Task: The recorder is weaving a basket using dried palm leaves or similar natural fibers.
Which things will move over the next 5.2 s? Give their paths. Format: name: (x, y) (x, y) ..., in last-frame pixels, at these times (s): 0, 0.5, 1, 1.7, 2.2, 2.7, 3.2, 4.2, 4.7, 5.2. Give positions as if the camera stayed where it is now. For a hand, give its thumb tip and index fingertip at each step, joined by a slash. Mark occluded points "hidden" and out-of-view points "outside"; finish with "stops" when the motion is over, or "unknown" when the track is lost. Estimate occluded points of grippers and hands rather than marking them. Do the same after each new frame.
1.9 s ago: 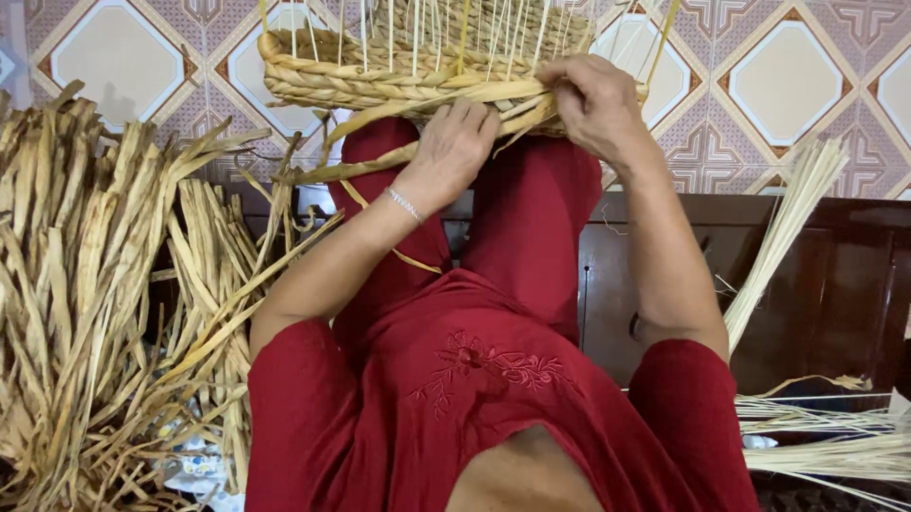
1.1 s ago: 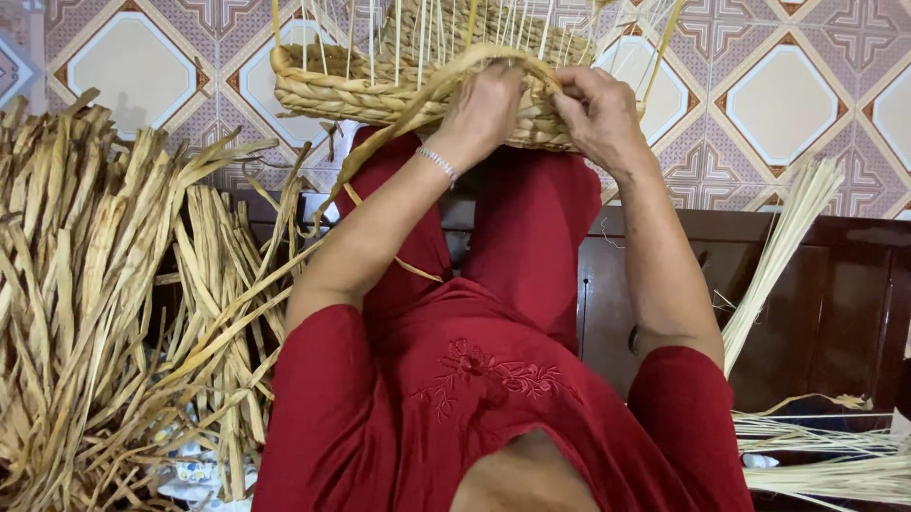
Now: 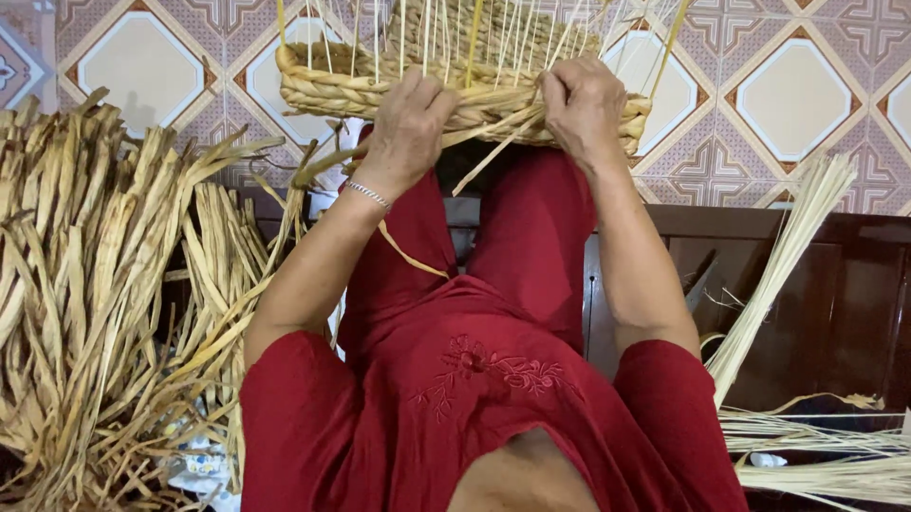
left hand: (436, 103)/(443, 103) (492, 139)/(482, 116) (502, 98)/(506, 83) (498, 102)/(518, 104) (453, 105)/(447, 97) (455, 140)/(449, 130) (487, 113)/(495, 99) (455, 80)/(458, 30) (480, 135)/(454, 102) (461, 85)/(463, 72)
right hand: (548, 74)/(547, 91) (547, 72)/(534, 61) (537, 82)/(539, 81) (536, 74)/(540, 67) (533, 75)/(534, 86) (533, 73)/(523, 65) (526, 85)/(527, 82) (516, 92)/(506, 87) (520, 64)/(532, 27) (488, 101)/(482, 75)

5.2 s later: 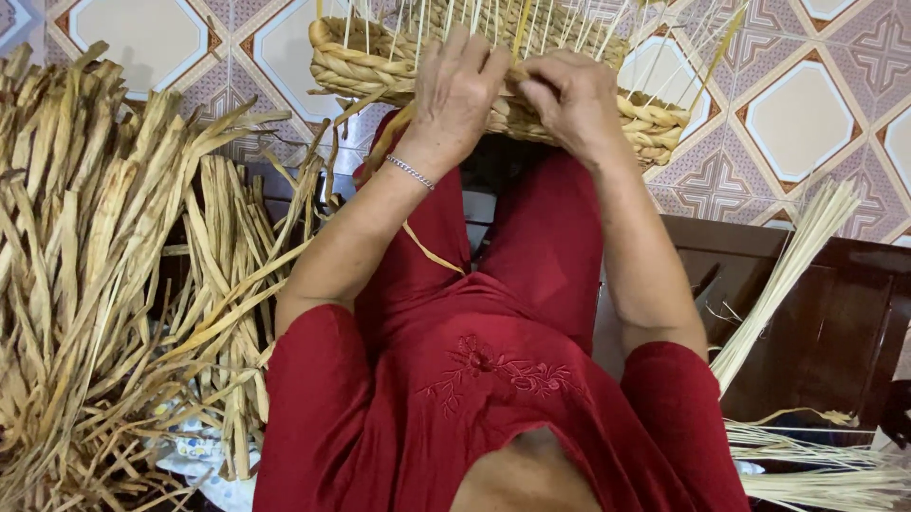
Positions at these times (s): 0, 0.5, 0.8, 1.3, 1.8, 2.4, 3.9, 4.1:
woven basket with upright stakes: (495, 74) (501, 80) (505, 80) (504, 79) (504, 78) (504, 77) (547, 81) (539, 81)
left hand: (494, 74)/(498, 61) (498, 63)/(513, 58) (509, 54)/(522, 44) (519, 25)/(525, 4) (500, 56)/(502, 35) (438, 57)/(446, 64) (430, 186)/(426, 174) (386, 106)/(392, 93)
right hand: (520, 93)/(517, 65) (549, 48)/(563, 32) (537, 54)/(534, 52) (535, 74)/(529, 82) (535, 68)/(534, 55) (516, 52)/(521, 58) (554, 74)/(546, 69) (547, 101)/(534, 76)

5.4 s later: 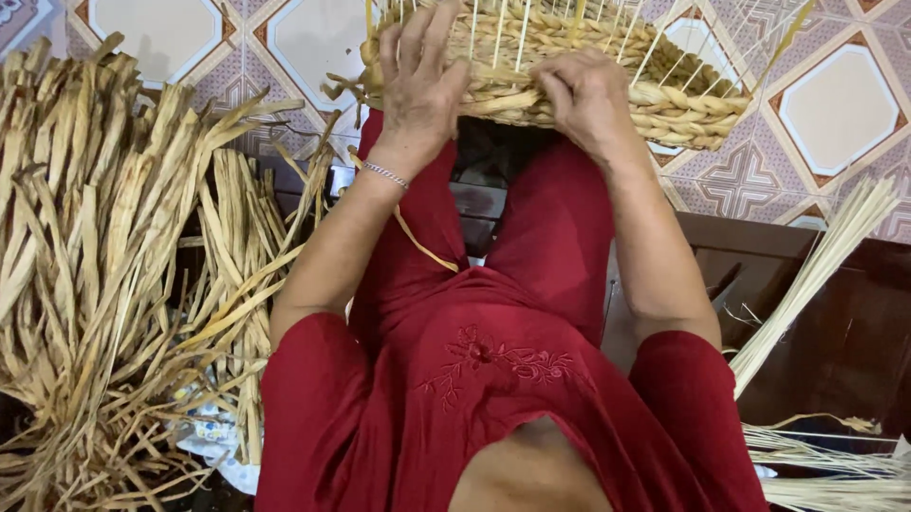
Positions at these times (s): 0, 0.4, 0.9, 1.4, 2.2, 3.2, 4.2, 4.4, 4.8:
woven basket with upright stakes: (552, 68) (546, 67) (541, 62) (539, 67) (569, 92) (516, 85) (552, 91) (556, 86) (562, 82)
long dried fiber strand: hidden hidden hidden hidden hidden (152, 262) (262, 187) (357, 123) (350, 103)
left hand: (457, 67)/(454, 73) (469, 106)/(467, 87) (445, 62)/(440, 54) (535, 31)/(521, 27) (413, 211)/(409, 215) (153, 263)/(140, 273) (326, 132)/(326, 115) (472, 90)/(479, 65) (523, 85)/(516, 68)
right hand: (537, 82)/(534, 76) (540, 51)/(547, 29) (513, 86)/(510, 72) (533, 64)/(530, 61) (519, 65)/(522, 64) (528, 74)/(525, 77) (538, 80)/(539, 73) (543, 95)/(547, 92) (534, 101)/(543, 97)

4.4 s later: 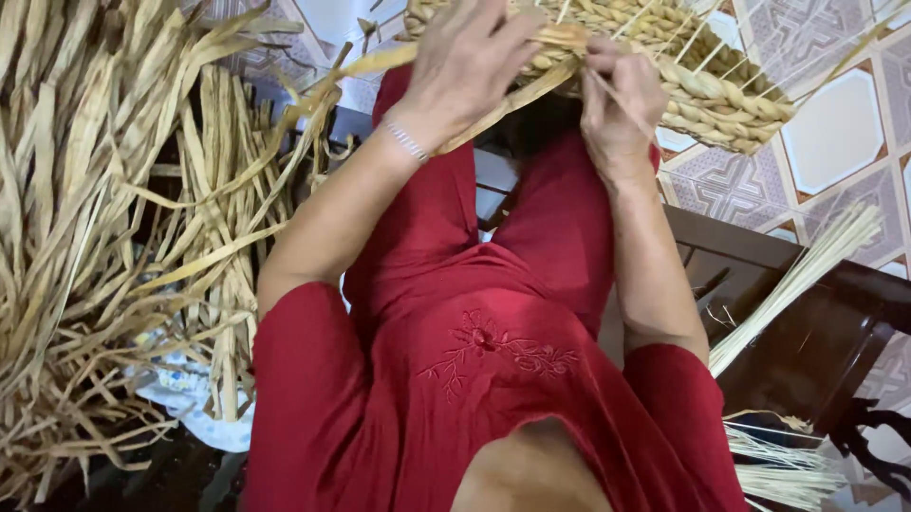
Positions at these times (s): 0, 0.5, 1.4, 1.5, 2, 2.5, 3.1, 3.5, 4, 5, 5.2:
long dried fiber strand: (377, 61) (369, 35) (357, 62) (366, 11) outside (438, 80) (377, 13) (370, 12) (376, 6) (482, 77) (496, 70)
left hand: (519, 45)/(535, 16) (566, 49)/(563, 28) (468, 17)/outside (475, 2)/outside (537, 31)/(538, 21) (512, 63)/(535, 57) (463, 56)/(452, 40) (463, 87)/(469, 70) (512, 32)/(518, 17) (454, 41)/(449, 32) (483, 88)/(476, 47)
right hand: (588, 64)/(595, 63) (577, 70)/(589, 68) (559, 67)/(559, 37) (558, 77)/(559, 38) (576, 43)/(575, 38) (564, 34)/(565, 28) (552, 31)/(578, 9) (548, 42)/(539, 23) (554, 41)/(553, 34) (536, 20)/(543, 24) (534, 12)/outside

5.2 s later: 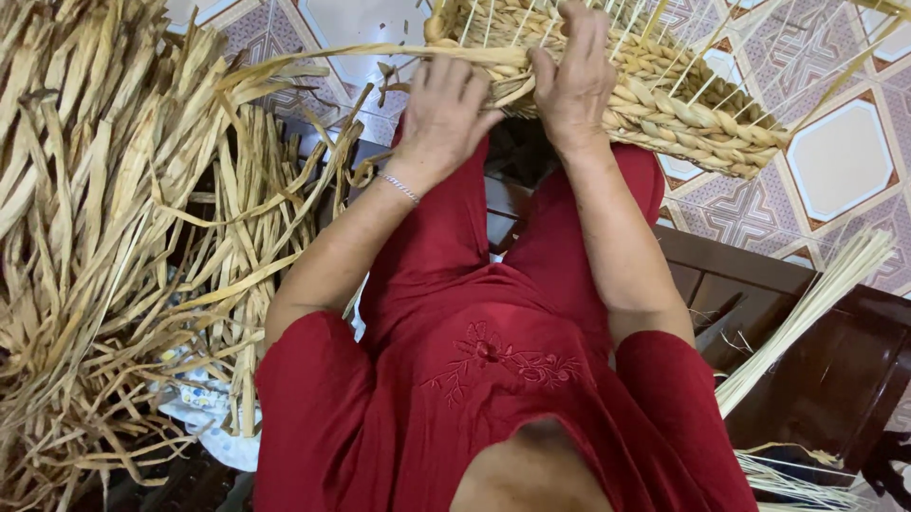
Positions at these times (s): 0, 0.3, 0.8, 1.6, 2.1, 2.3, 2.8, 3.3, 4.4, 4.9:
woven basket with upright stakes: (606, 78) (599, 77) (598, 73) (596, 72) (593, 70) (598, 71) (585, 71) (594, 66) (595, 76) (586, 73)
long dried fiber strand: (501, 97) (493, 86) (520, 14) (388, 50) (448, 52) (384, 59) (385, 80) (469, 105) (470, 84) (471, 7)
left hand: (489, 113)/(482, 76) (462, 80)/(460, 74) (492, 72)/(501, 49) (478, 77)/(486, 28) (426, 70)/(428, 42) (460, 118)/(461, 82) (477, 71)/(481, 51) (458, 39)/(473, 51) (451, 93)/(443, 89) (462, 77)/(470, 56)
right hand: (536, 45)/(558, 9) (526, 67)/(516, 51) (530, 58)/(531, 54) (516, 70)/(511, 63) (517, 38)/outside (517, 42)/(508, 29) (511, 54)/(509, 45) (508, 44)/(505, 30) (489, 47)/(482, 41) (493, 50)/(490, 46)

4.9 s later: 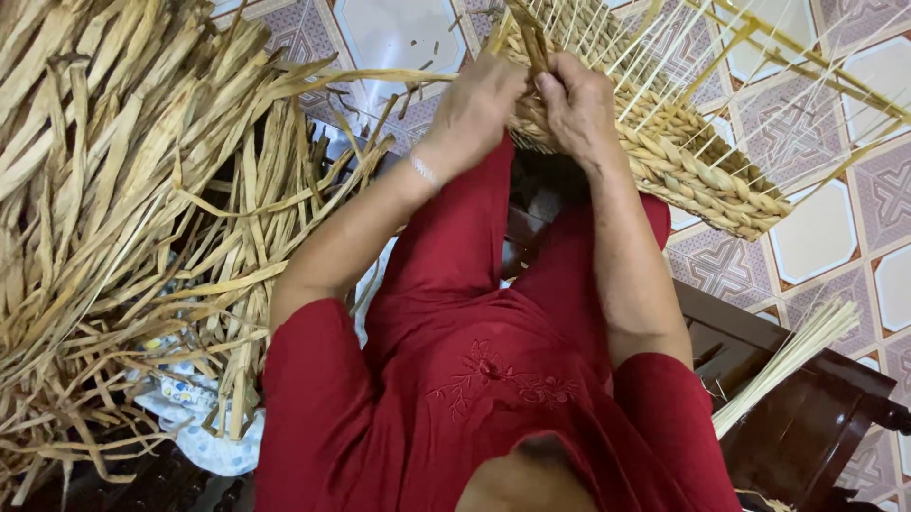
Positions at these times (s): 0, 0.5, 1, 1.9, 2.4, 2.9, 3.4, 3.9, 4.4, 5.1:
woven basket with upright stakes: (629, 114) (628, 114) (621, 115) (621, 115) (621, 116) (614, 112) (619, 108) (612, 106) (619, 109) (624, 108)
long dried fiber strand: (530, 31) (508, 32) hidden hidden hidden hidden hidden hidden hidden hidden
left hand: (509, 96)/(521, 77) (480, 45)/(486, 44) (490, 57)/(500, 7) unknown
right hand: (543, 75)/(541, 71) (537, 64)/(535, 55) (529, 59)/(529, 62) (501, 64)/(504, 53) (511, 48)/(510, 27) (523, 47)/(526, 22) (521, 54)/(518, 37) (522, 55)/(509, 78) (532, 68)/(544, 97) (530, 81)/(536, 110)

